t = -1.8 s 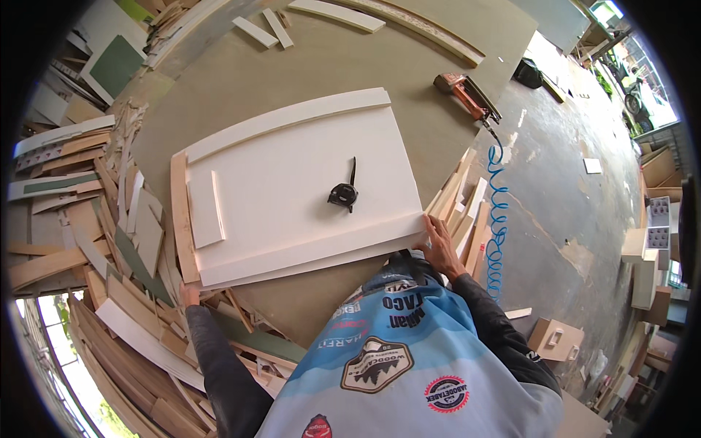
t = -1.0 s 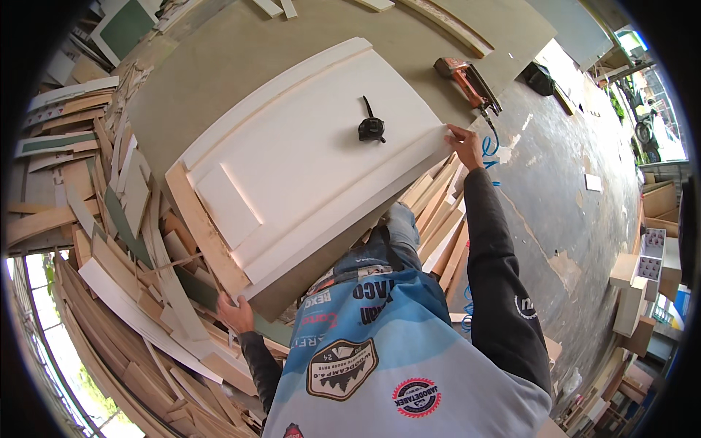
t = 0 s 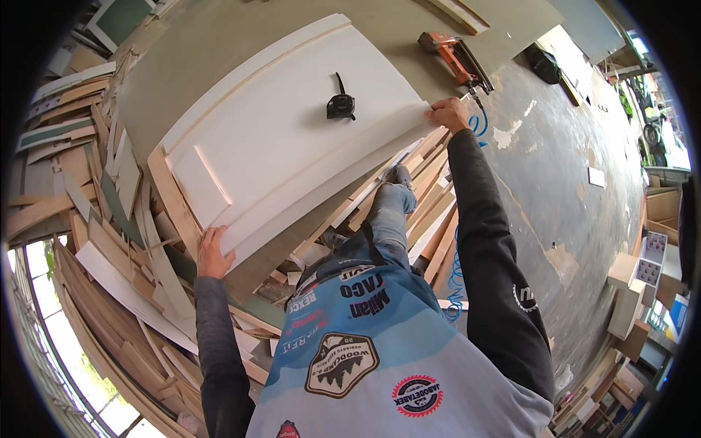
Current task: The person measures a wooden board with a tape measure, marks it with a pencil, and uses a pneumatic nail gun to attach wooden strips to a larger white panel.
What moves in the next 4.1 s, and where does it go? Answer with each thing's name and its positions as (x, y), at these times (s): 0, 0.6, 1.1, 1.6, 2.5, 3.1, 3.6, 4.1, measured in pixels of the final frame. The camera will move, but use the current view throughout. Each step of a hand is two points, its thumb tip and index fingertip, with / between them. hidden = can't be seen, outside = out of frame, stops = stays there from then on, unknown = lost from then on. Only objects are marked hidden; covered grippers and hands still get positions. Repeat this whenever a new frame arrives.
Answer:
right hand: (425, 113)/(431, 109) (433, 109)/(434, 107) (437, 107)/(435, 104) (438, 107)/(435, 103) (443, 111)/(446, 111) (424, 111)/(433, 106) stops

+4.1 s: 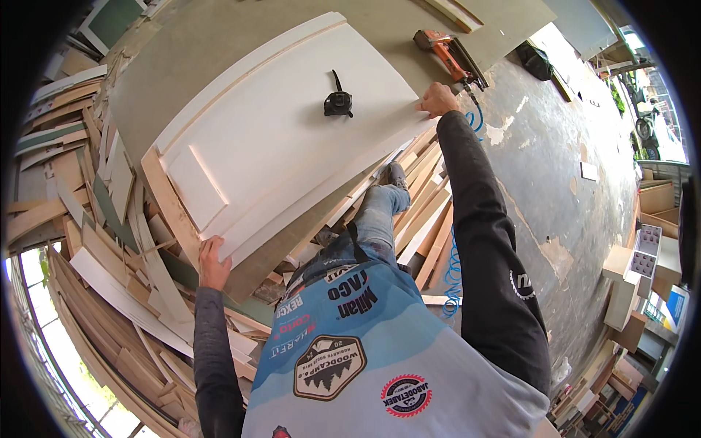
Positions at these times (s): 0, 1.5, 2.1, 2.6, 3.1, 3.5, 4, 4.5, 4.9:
long white wooden strip: (326, 174) (313, 181) (317, 170) (338, 159) (351, 153) (349, 156) (351, 153) (344, 148) (340, 146)
orange pneumatic nail gun: (449, 58) (449, 58) (449, 58) (449, 58) (449, 58) (449, 58) (459, 75) (460, 119) (452, 115)
left hand: (228, 258)/(222, 242) (233, 258)/(227, 240) (227, 239)/(235, 225) (253, 221)/(285, 205) (254, 222)/(283, 206) (251, 227)/(279, 211) (254, 226)/(280, 212) (248, 225)/(284, 207) (255, 225)/(285, 207)
right hand: (417, 108)/(426, 102) (426, 103)/(431, 100) (427, 106)/(431, 103) (417, 109)/(423, 105) (418, 108)/(420, 108) (438, 70)/(446, 60) (457, 89)/(468, 87) (467, 131)/(464, 134) (459, 125)/(450, 124)

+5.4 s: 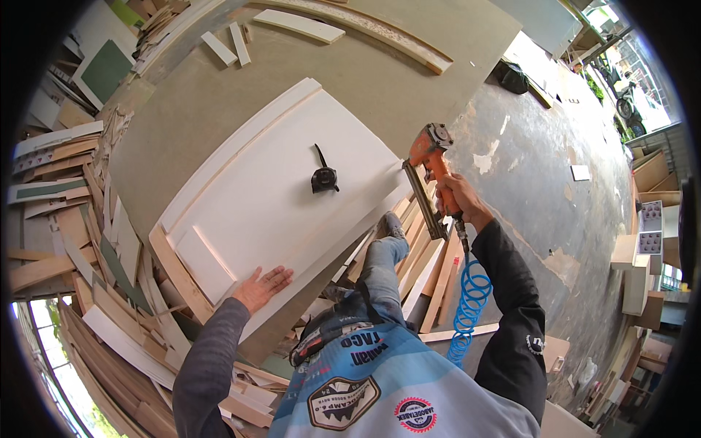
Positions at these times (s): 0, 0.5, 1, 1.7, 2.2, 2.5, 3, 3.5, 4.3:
long white wooden strip: (331, 224) (316, 241) (311, 248) (311, 254) stops
orange pneumatic nail gun: (433, 171) (391, 210) (384, 212) (269, 292) (243, 311) (239, 314) (264, 297) (286, 280) (344, 240)
left hand: (266, 293)/(291, 277) (270, 291)/(293, 274) (275, 286)/(296, 272) (243, 312)/(216, 299) (241, 323)/(237, 318) (241, 323)/(237, 317) (245, 325)/(239, 314) (280, 296)/(271, 287) (295, 283)/(285, 271)
right hand: (440, 181)/(432, 181) (404, 222)/(395, 221) (396, 225)/(390, 220) (293, 301)/(291, 297) (266, 316)/(267, 315) (263, 321)/(266, 318) (289, 304)/(290, 302) (311, 291)/(309, 288) (361, 255)/(355, 248)

